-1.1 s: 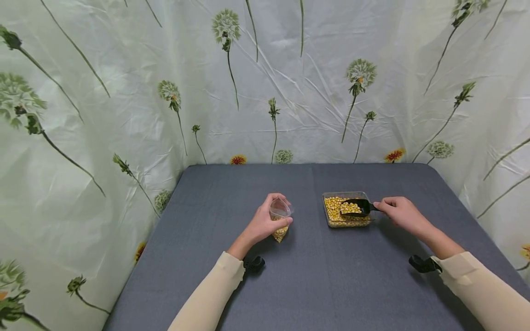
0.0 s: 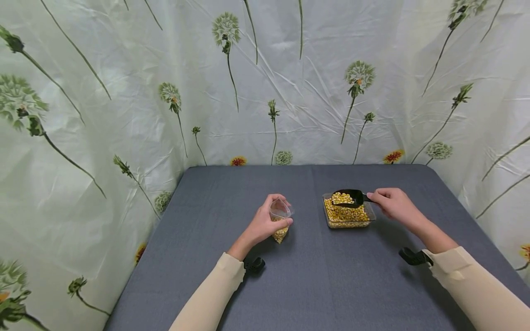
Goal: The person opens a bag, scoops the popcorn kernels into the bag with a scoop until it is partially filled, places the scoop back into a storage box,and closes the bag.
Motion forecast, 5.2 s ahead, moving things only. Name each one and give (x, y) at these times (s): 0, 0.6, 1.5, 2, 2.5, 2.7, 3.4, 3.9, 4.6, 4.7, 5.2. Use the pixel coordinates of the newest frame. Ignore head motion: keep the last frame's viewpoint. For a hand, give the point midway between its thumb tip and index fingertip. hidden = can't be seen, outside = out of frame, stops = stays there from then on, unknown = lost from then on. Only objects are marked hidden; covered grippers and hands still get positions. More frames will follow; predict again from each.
black plastic scoop: (350, 199) (336, 197) (312, 196) (301, 202) (296, 204) stops
right hand: (374, 202) (360, 200) (336, 199) (324, 205) (318, 207) (316, 207) (311, 205) stops

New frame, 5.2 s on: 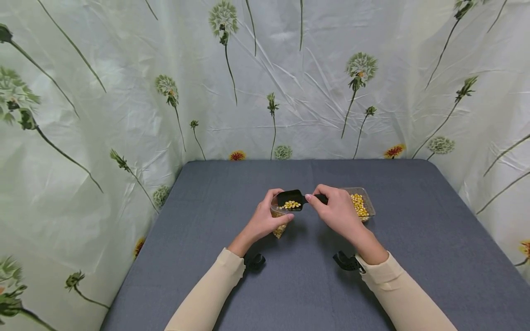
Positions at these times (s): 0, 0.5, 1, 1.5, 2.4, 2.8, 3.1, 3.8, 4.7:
black plastic scoop: (292, 200) (291, 201) (290, 199) (291, 199) (322, 190) (337, 189) (346, 192) (366, 196) (365, 197)
right hand: (308, 201) (304, 203) (302, 205) (302, 205) (336, 193) (349, 189) (356, 189) (364, 188) (371, 185)

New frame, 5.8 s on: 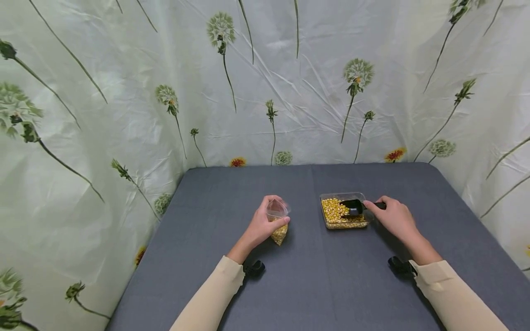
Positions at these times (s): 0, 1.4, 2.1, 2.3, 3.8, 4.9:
black plastic scoop: (354, 208) (349, 209) (348, 206) (348, 205) (332, 195) (304, 200)
right hand: (369, 204) (366, 211) (370, 208) (371, 207) (355, 197) (323, 199)

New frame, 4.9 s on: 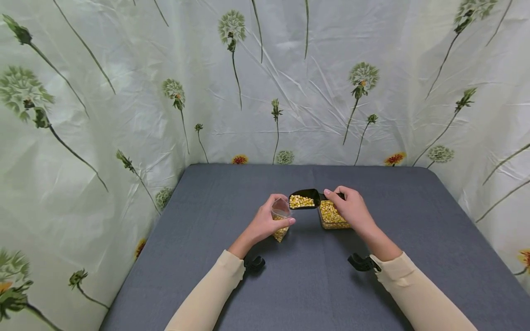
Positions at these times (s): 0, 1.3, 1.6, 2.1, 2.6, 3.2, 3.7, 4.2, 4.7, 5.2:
black plastic scoop: (307, 199) (291, 208) (291, 208) (290, 206) (290, 205) (291, 204) (290, 203) (290, 204) (289, 204) (295, 201)
right hand: (327, 198) (307, 202) (307, 204) (305, 201) (304, 200) (305, 200) (304, 200) (302, 201) (299, 204) (307, 199)

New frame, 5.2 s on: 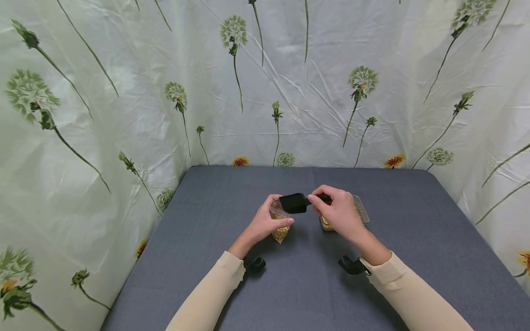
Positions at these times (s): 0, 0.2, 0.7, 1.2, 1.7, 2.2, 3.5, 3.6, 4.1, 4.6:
black plastic scoop: (296, 202) (303, 199) (324, 197) (342, 203) (346, 207) (347, 209) (341, 208) (345, 207) (355, 210) (349, 211)
right hand: (307, 200) (315, 196) (336, 194) (352, 199) (356, 203) (359, 206) (350, 203) (353, 202) (363, 204) (362, 212)

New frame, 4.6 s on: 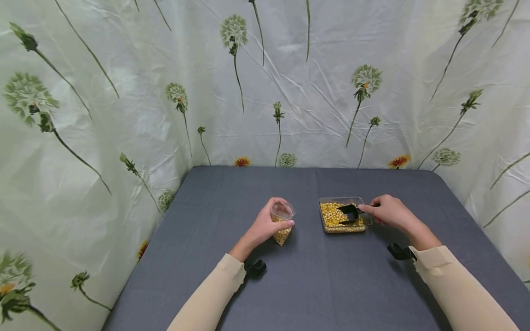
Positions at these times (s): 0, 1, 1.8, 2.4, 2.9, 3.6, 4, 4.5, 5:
black plastic scoop: (351, 213) (354, 214) (355, 207) (352, 202) (342, 199) (324, 196) (316, 197) (307, 199) (300, 203)
right hand: (365, 214) (372, 215) (376, 211) (373, 206) (363, 202) (344, 198) (337, 198) (328, 199) (319, 202)

